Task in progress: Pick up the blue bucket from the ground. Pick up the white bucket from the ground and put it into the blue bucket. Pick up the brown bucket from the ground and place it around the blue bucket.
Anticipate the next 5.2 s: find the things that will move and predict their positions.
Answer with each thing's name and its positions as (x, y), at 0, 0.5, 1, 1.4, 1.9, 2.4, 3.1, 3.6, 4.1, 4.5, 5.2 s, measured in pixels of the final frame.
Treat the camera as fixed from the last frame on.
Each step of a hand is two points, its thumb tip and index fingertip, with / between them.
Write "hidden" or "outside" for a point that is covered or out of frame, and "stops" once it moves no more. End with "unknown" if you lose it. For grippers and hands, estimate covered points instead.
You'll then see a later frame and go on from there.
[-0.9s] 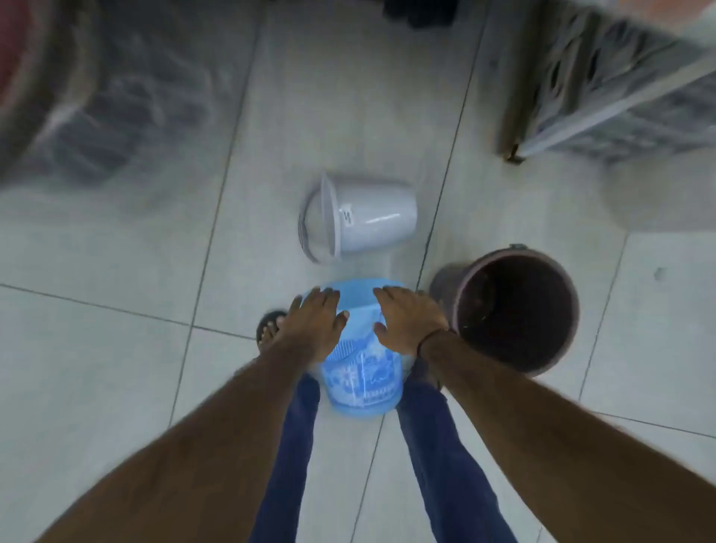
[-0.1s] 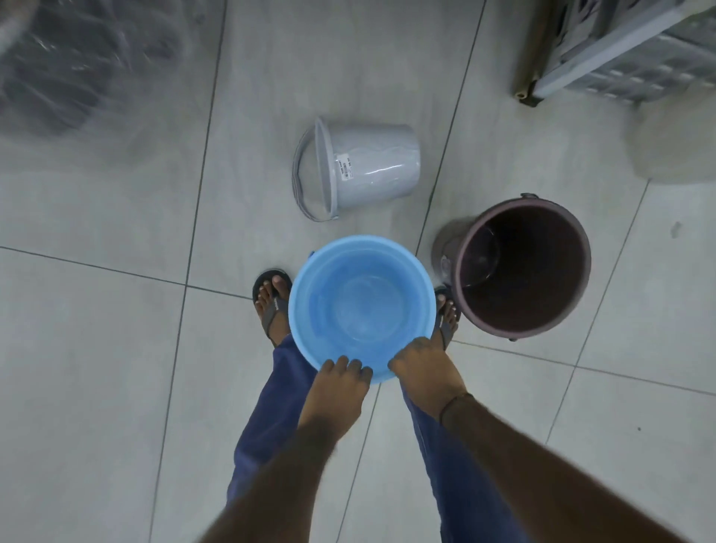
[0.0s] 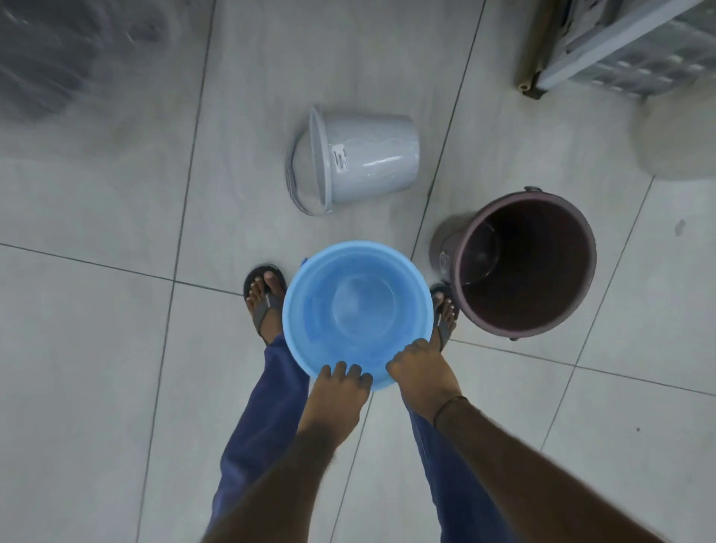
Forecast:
blue plastic bucket: (358, 315) (366, 334) (373, 337) (373, 337) (373, 337) (373, 337) (373, 337) (373, 337) (362, 325) (358, 324) (530, 328)
small white bucket: (362, 158) (362, 158) (362, 158) (357, 151) (316, 147) (335, 183) (382, 319) (365, 341) (364, 337) (362, 335) (562, 354)
left hand: (343, 412)/(352, 400) (357, 395)/(358, 377) (311, 237)/(309, 230) (331, 187)/(334, 185) (318, 190)/(316, 191) (316, 235)/(313, 231) (326, 505)/(332, 501) (335, 425)/(336, 425) (311, 354)/(281, 341) (325, 327)/(310, 286) (629, 368)/(592, 262)
right hand: (415, 383)/(407, 386) (406, 389)/(400, 380) (348, 202)/(330, 192) (329, 153)/(331, 155) (352, 166)/(341, 170) (382, 203)/(374, 212) (530, 437)/(509, 448) (420, 396)/(415, 400) (413, 353)/(441, 329) (430, 339)/(425, 322) outside

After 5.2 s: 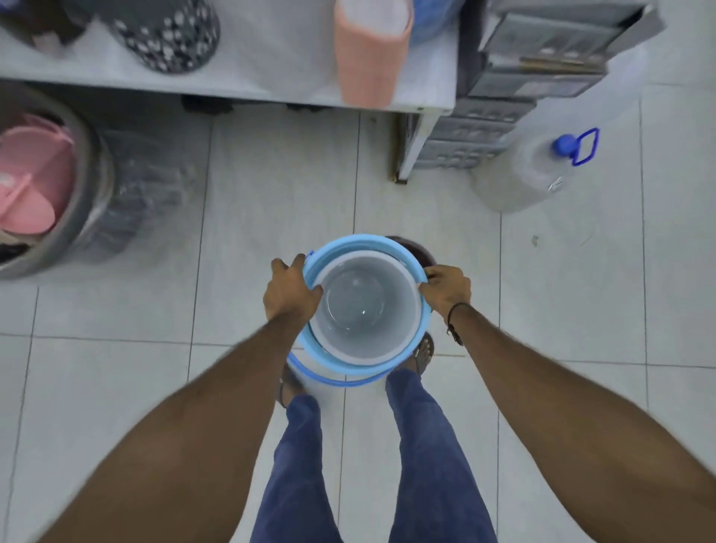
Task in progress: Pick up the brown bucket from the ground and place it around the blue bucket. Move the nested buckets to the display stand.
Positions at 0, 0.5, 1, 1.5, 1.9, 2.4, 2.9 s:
blue plastic bucket: (364, 305) (399, 285) (390, 289) (349, 284) (199, 125) outside outside
small white bucket: (365, 308) (410, 280) (398, 286) (353, 285) (123, 114) hidden outside
dark brown bucket: (415, 251) (415, 251) (415, 251) (320, 256) (137, 265) outside outside
left hand: (324, 287)/(308, 257) (378, 265)/(365, 243) (372, 276)/(353, 271) (311, 273)/(292, 266) outside unknown
right hand: (426, 286)/(421, 274) (458, 268)/(448, 265) (432, 271)/(438, 272) (392, 250)/(401, 263) outside/(273, 77) unknown

